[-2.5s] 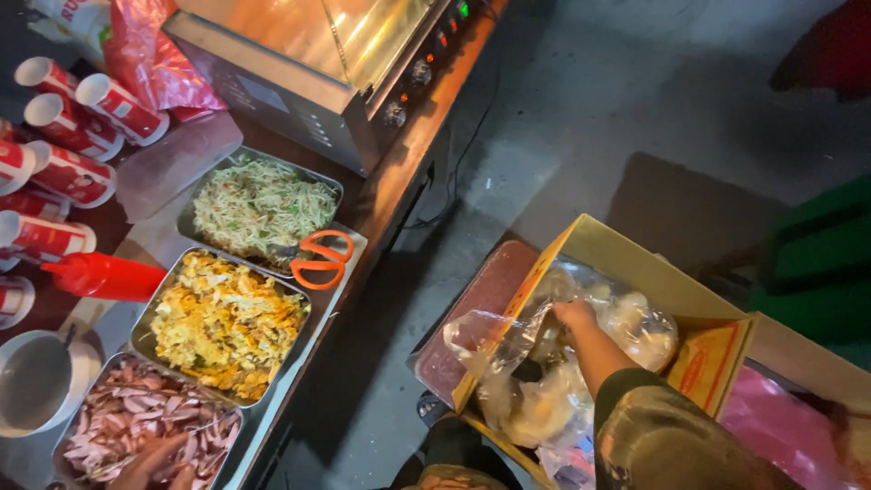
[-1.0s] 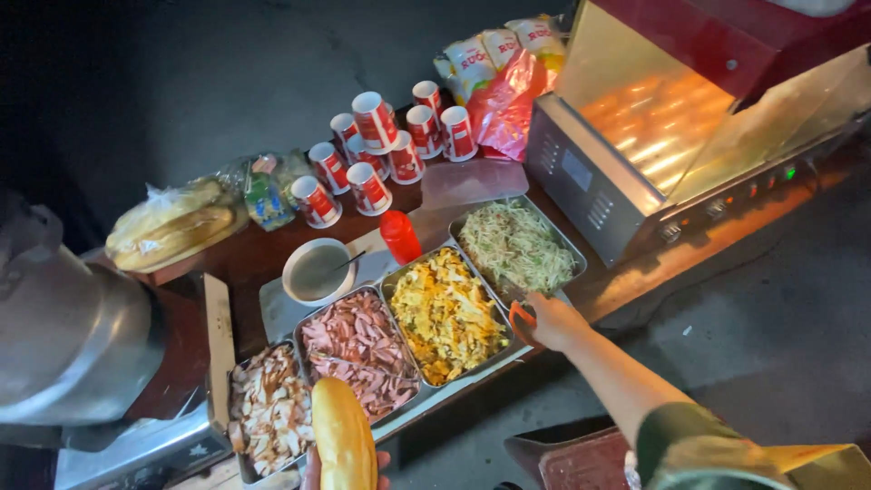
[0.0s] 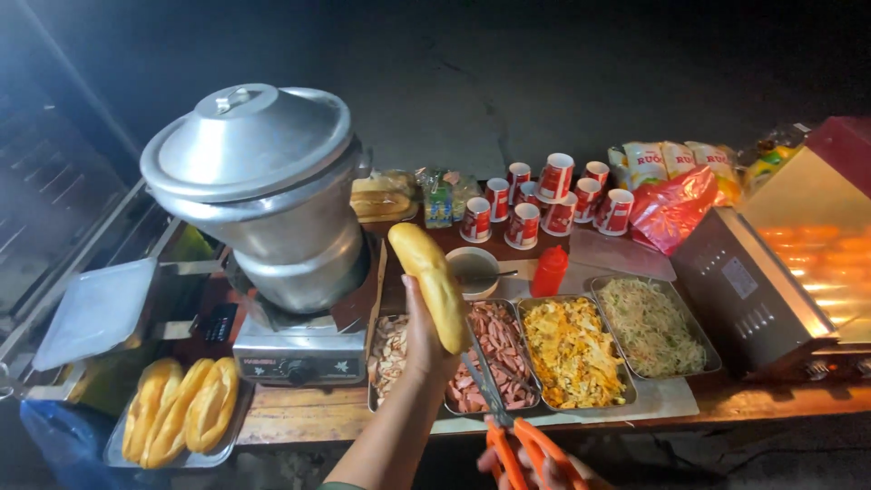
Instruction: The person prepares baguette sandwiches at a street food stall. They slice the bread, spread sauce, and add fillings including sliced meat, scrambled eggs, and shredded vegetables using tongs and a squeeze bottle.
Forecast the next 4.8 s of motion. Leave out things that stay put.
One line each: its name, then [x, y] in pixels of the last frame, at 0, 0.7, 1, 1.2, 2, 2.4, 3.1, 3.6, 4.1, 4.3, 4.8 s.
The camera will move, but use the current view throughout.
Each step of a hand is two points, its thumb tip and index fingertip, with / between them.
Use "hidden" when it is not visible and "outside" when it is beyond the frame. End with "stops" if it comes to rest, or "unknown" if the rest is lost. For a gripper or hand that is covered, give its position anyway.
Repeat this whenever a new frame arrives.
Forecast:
baguette sandwich roll: [430, 283] [437, 315] [454, 345] [437, 376] [430, 372] [455, 356] [438, 345] [432, 392] [408, 401] [396, 366] [384, 373]
orange-handled scissors: [502, 419] [487, 400] [497, 392] [484, 417] [650, 392] [650, 387] [664, 378] stops
left hand: [404, 280]/[448, 275] [416, 310]/[444, 300] [446, 343]/[454, 317] [412, 321]/[443, 301] [426, 325]/[436, 321] [410, 297]/[435, 304] [452, 346]/[430, 314] [421, 391]/[411, 338] [384, 371]/[384, 355] [399, 406]/[403, 379] [383, 403]/[386, 385]
right hand: [549, 448]/[489, 436] [483, 395]/[477, 440] [501, 386]/[477, 426] [494, 422]/[468, 448] [638, 391]/[648, 401] [661, 363]/[652, 359] [464, 359]/[456, 309] [428, 379]/[425, 321] [410, 365]/[395, 324] [406, 345]/[393, 300] [419, 395]/[391, 345]

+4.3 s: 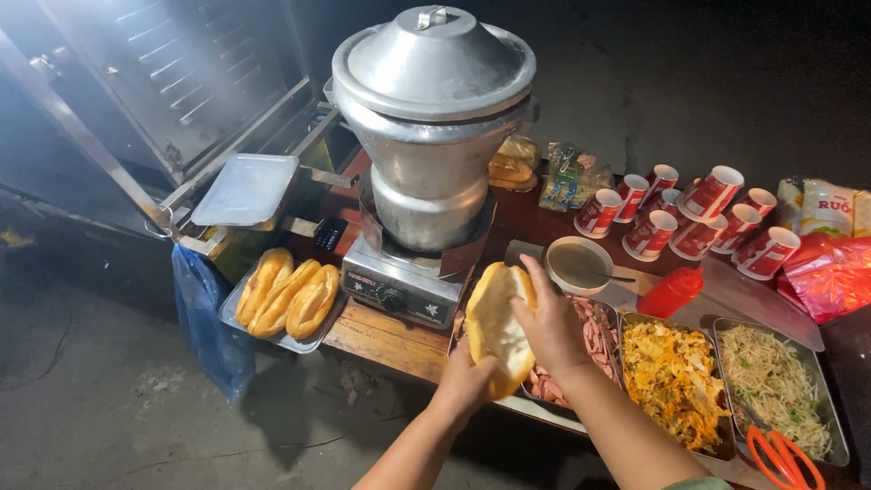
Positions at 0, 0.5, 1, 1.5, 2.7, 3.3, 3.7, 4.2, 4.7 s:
baguette sandwich roll: [501, 327] [483, 329] [503, 328] [549, 319] [557, 295] [557, 299] [552, 309] [516, 342] [500, 377]
metal spoon: [612, 278] [612, 278] [612, 278] [612, 278] [603, 272] [589, 262] [587, 255] [605, 283] [605, 283]
metal serving tongs: hidden hidden hidden hidden hidden hidden hidden [586, 344] [608, 346]
left hand: [492, 365]/[498, 341] [474, 356]/[477, 342] [495, 361]/[491, 342] [535, 301]/[538, 300] [539, 278]/[549, 283] [533, 286]/[550, 287] [529, 296]/[547, 300] [497, 322]/[506, 325] [478, 360]/[492, 358]
right hand: [519, 311]/[518, 263] [516, 363]/[498, 305] [526, 362]/[529, 302] [571, 342]/[563, 296] [636, 272]/[622, 273] [622, 261]/[605, 267] [623, 258]/[607, 259] [614, 359]/[626, 331] [618, 388]/[628, 368]

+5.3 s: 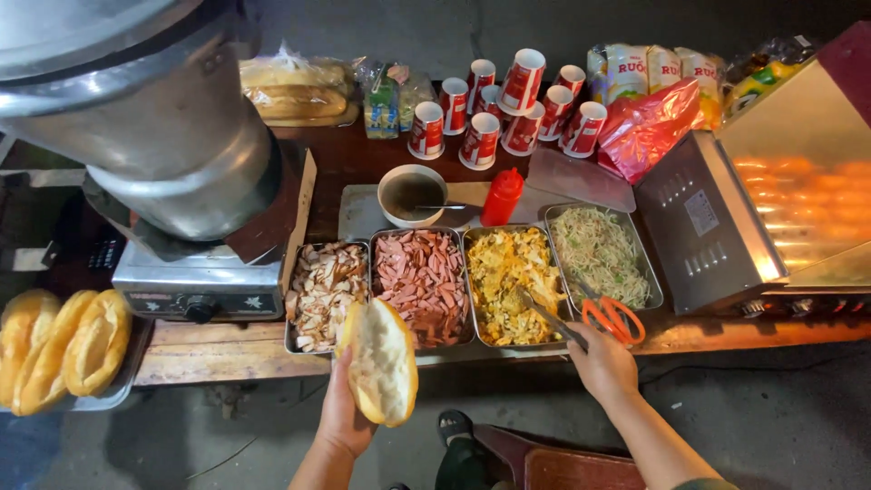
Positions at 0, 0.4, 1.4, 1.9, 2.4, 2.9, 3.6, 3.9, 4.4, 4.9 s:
baguette sandwich roll: [378, 362] [438, 336] [424, 334] [418, 333] [426, 309] [413, 319] [417, 316] [407, 320] [419, 303] [425, 301]
metal serving tongs: [553, 320] [551, 312] [546, 302] [553, 300] [508, 330] [555, 300] [575, 282] [535, 318] [519, 331] [553, 285]
left hand: [345, 348]/[372, 344] [410, 314]/[443, 310] [396, 320]/[429, 317] [388, 317]/[416, 312] [393, 299]/[416, 288] [378, 308]/[408, 294] [385, 304]/[410, 296] [375, 310]/[400, 301] [383, 296]/[412, 282] [394, 286]/[424, 282]
right hand: [570, 344]/[571, 327] [583, 347]/[575, 323] [574, 329]/[568, 304] [583, 324]/[577, 306] [551, 362]/[534, 333] [583, 320]/[579, 302] [600, 305]/[598, 288] [569, 340]/[563, 321] [566, 362]/[550, 333] [592, 321]/[585, 294]

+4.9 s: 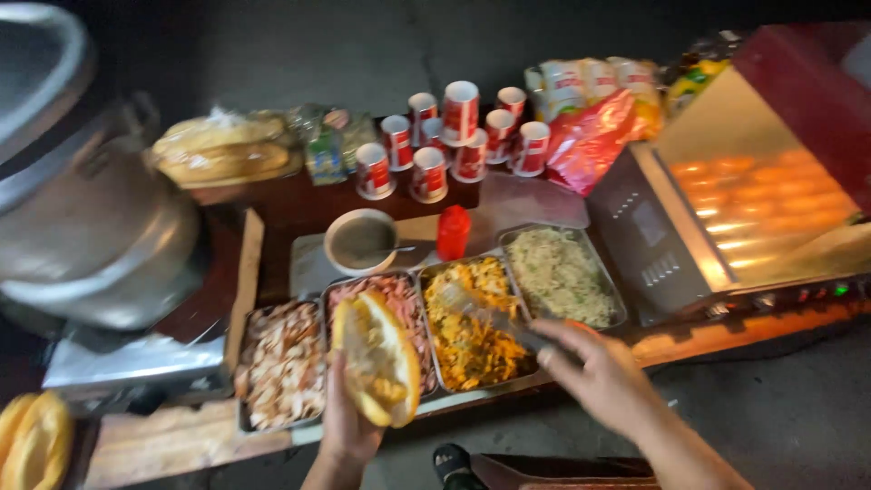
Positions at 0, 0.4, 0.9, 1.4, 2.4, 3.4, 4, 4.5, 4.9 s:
baguette sandwich roll: [376, 358] [377, 346] [381, 352] [374, 336] [252, 395] [253, 404] [252, 395] [266, 388] [262, 389]
metal serving tongs: [504, 323] [571, 269] [604, 274] [525, 306] [286, 424] [290, 407] [491, 327] [487, 321] [487, 321]
red squeeze bottle: [453, 233] [453, 233] [453, 233] [453, 233] [453, 233] [453, 233] [453, 233] [450, 247] [474, 240]
left hand: [338, 349]/[375, 336] [342, 331]/[362, 333] [344, 337]/[368, 327] [331, 334]/[373, 319] [182, 424]/[239, 361] [189, 423]/[249, 371] [213, 405]/[243, 373] [243, 401]/[257, 375] [211, 410]/[253, 372]
right hand: [545, 358]/[538, 327] [590, 292]/[596, 272] [616, 299]/[618, 282] [572, 348]/[564, 317] [373, 432]/[345, 382] [351, 416]/[329, 367] [492, 341]/[506, 310] [444, 238]/[437, 235] [466, 249]/[467, 227]

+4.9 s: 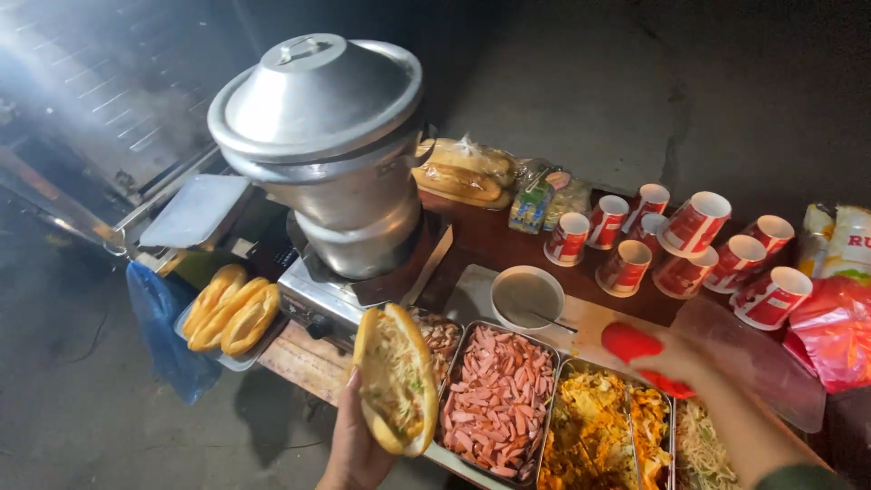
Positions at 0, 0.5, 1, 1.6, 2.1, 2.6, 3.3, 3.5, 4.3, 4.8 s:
baguette sandwich roll: [395, 378] [426, 369] [403, 377] [455, 383] [436, 391] [397, 401] [395, 438] [384, 447] [395, 454] [392, 459]
metal serving tongs: [631, 436] [631, 436] [631, 436] [631, 436] [631, 436] [631, 436] [609, 446] [599, 432] [561, 459] [517, 452]
red squeeze bottle: [645, 359] [605, 352] [489, 382] [546, 339] [647, 350] [629, 344] stops
left hand: [358, 371]/[395, 360] [386, 353]/[430, 345] [366, 355]/[419, 349] [419, 358]/[463, 362] [408, 371]/[447, 368] [365, 384]/[390, 375] [362, 414]/[393, 411] [351, 424]/[384, 419] [362, 430]/[398, 424] [360, 433]/[396, 425]
right hand: [630, 364]/[643, 341] [561, 402]/[589, 326] [446, 422]/[474, 360] [503, 373]/[523, 335] [630, 342]/[644, 343] [633, 336]/[664, 317] [619, 489]/[657, 454] outside/[630, 468] outside/[586, 482] outside/[554, 464]

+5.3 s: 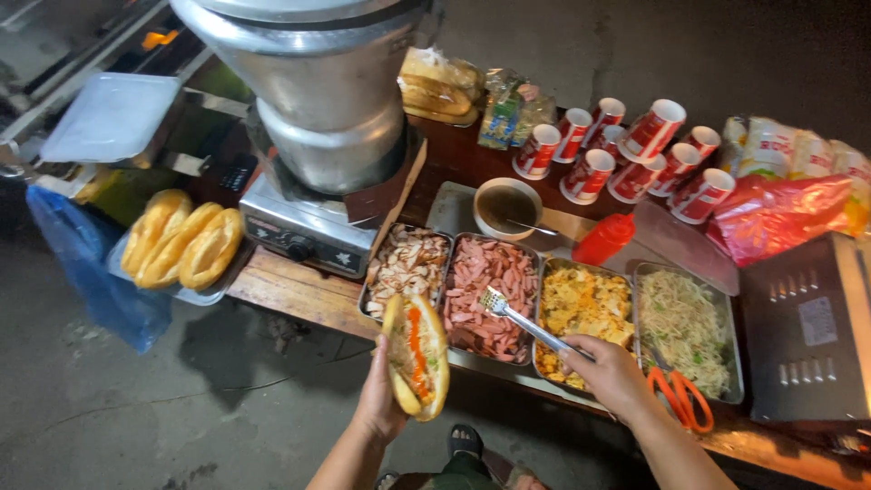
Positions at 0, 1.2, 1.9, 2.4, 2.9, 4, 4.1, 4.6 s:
baguette sandwich roll: [415, 357] [426, 347] [396, 358] [399, 357] [407, 351] [398, 345] [400, 339] [373, 361]
metal serving tongs: [535, 328] [497, 339] [519, 348] [523, 344] [507, 358] [537, 335] [519, 357] [504, 311]
left hand: [382, 336]/[415, 332] [395, 328]/[428, 328] [365, 344]/[392, 334] [366, 343]/[394, 332] [373, 337]/[406, 330] [361, 334]/[395, 324] [362, 329]/[396, 318] [337, 350]/[376, 338]
right hand: [561, 350]/[558, 340] [528, 364]/[520, 358] [555, 376]/[554, 348] [552, 369]/[552, 348] [545, 380]/[534, 371] [570, 364]/[561, 356] [559, 388]/[545, 374] [530, 341]/[525, 323]

